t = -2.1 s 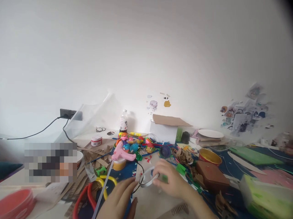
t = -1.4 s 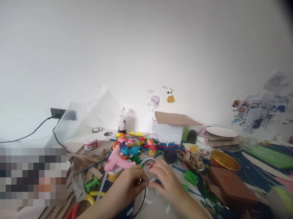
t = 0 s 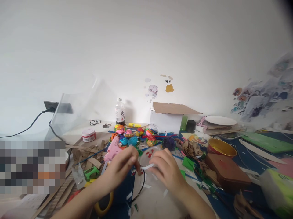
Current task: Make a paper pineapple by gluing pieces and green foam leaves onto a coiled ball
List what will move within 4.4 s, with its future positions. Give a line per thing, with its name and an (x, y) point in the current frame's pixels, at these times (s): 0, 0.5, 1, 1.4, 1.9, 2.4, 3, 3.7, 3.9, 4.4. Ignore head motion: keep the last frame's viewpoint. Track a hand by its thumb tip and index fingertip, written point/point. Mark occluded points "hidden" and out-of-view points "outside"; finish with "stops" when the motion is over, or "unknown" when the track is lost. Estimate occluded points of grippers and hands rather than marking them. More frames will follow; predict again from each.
thin roll of white tape: (148, 159) (147, 156) (149, 160) (149, 154) (147, 156) (143, 155) (142, 155) (142, 155) (142, 156) (139, 155)
left hand: (137, 157)/(136, 167) (143, 168)/(146, 171) (140, 168)/(141, 174) (138, 162)/(138, 165) (141, 163)/(143, 167) (142, 164)/(144, 168) (142, 165)/(143, 169) (142, 166)/(143, 170) (142, 165)/(143, 168) (143, 167)/(141, 172)
right hand: (149, 167)/(149, 167) (148, 169)/(147, 168) (146, 171)/(146, 169) (151, 164)/(151, 162) (153, 160)/(152, 158) (156, 155)/(153, 160) (158, 153)/(155, 163) (178, 165)/(180, 179) (180, 174)/(179, 184) (150, 162)/(149, 157)

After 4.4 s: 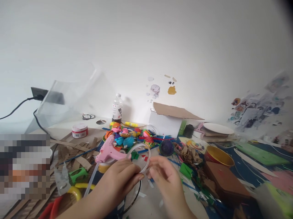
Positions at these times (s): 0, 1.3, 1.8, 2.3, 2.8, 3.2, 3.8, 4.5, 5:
thin roll of white tape: (138, 159) (136, 160) (135, 162) (144, 169) (151, 170) (137, 155) (139, 157) (138, 162) (137, 187)
small piece of white tape: hidden hidden hidden hidden hidden (145, 182) (148, 184) (147, 212) hidden
left hand: (141, 174)/(139, 178) (142, 177)/(140, 181) (138, 172)/(140, 178) (141, 174)/(140, 186) (142, 184)/(144, 182) (137, 176)/(149, 169) (141, 179)/(146, 176) (134, 169)/(128, 189) (145, 208)/(135, 210)
right hand: (151, 168)/(149, 162) (153, 170)/(151, 170) (148, 172)/(146, 177) (150, 188)/(144, 189) (159, 196)/(147, 196) (159, 194)/(150, 196) (158, 191)/(149, 191) (159, 218)/outside outside

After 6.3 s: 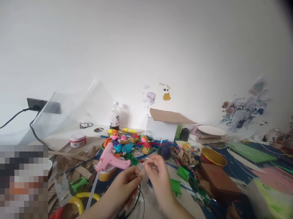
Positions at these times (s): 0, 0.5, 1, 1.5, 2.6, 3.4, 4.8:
brown cardboard strip: (139, 177) (139, 176) (139, 177) (140, 176) (140, 178) (141, 181) outside
left hand: (147, 175)/(141, 179) (143, 175)/(140, 187) (144, 175)/(139, 185) (143, 174)/(137, 187) (143, 177)/(136, 190) (146, 177)/(141, 189) (141, 183)/(133, 200)
right hand: (145, 166)/(148, 162) (145, 168)/(144, 173) (143, 169)/(144, 174) (144, 168)/(143, 173) (147, 163)/(149, 159) (143, 169)/(143, 168) (142, 195)/(139, 198)

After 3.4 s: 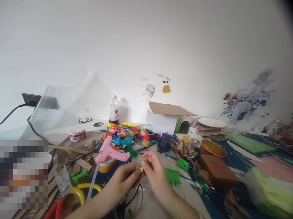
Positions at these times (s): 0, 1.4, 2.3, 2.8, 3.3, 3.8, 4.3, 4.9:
small piece of white tape: (141, 168) hidden hidden hidden (139, 174) (138, 167) (139, 163) (140, 166)
brown cardboard strip: (139, 172) (111, 213) (109, 216) (109, 216) (109, 209) (132, 172) (135, 168) (138, 169)
left hand: (145, 168)/(140, 180) (139, 175)/(131, 190) (139, 175)/(131, 191) (139, 175)/(130, 194) (139, 169)/(134, 184) (141, 169)/(134, 179) (138, 169)/(134, 179) (138, 172)/(139, 178)
right hand: (141, 161)/(142, 160) (140, 185)/(137, 188) (139, 184)/(139, 190) (141, 185)/(139, 190) (143, 173)/(141, 177) (143, 169)/(137, 169) (142, 167)/(138, 169) (143, 168)/(139, 170)

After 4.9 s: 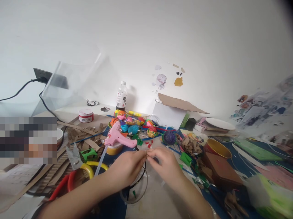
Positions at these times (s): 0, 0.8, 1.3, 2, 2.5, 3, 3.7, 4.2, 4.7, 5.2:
brown cardboard strip: (144, 156) (146, 156) (147, 156) hidden hidden hidden (137, 150) (140, 146) (141, 144) (140, 143)
long brown cardboard strip: (33, 182) (33, 182) (33, 182) (33, 182) (33, 168) (23, 118) (167, 115) (140, 125) (145, 128) (148, 138)
left hand: (145, 159)/(145, 165) (143, 159)/(143, 164) (146, 157)/(143, 166) (142, 169)/(143, 168) unknown
right hand: (150, 156)/(146, 157) (150, 157)/(145, 159) (155, 151)/(152, 154) (150, 142)/(146, 140) (24, 207)/(13, 214) (70, 83)/(35, 67) (165, 132)/(161, 131) (150, 145)/(144, 137) (149, 140)/(149, 134) (155, 138)/(153, 142)

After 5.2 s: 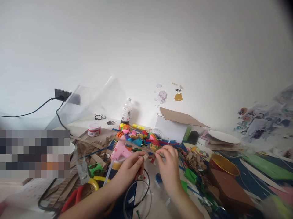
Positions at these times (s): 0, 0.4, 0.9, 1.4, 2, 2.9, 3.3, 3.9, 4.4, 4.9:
long brown cardboard strip: (152, 152) (165, 138) (172, 146) (175, 152) (174, 160) (176, 176) (176, 164) (176, 164) (175, 182) (173, 190)
left hand: (146, 155)/(148, 157) (147, 159)/(150, 160) (146, 160)/(150, 161) (148, 161)/(147, 164) (145, 160)/(143, 166) (148, 161)/(148, 165) (147, 162)/(146, 167) (148, 163)/(146, 171) (149, 165)/(147, 173) (149, 163)/(145, 168)
right hand: (159, 153)/(157, 156) (156, 151)/(154, 155) (153, 154)/(152, 157) (151, 156)/(151, 158) (149, 158)/(145, 161) (152, 157)/(148, 162) (153, 156)/(148, 162) (152, 157)/(149, 163) (152, 158)/(149, 164) (154, 157)/(150, 162)

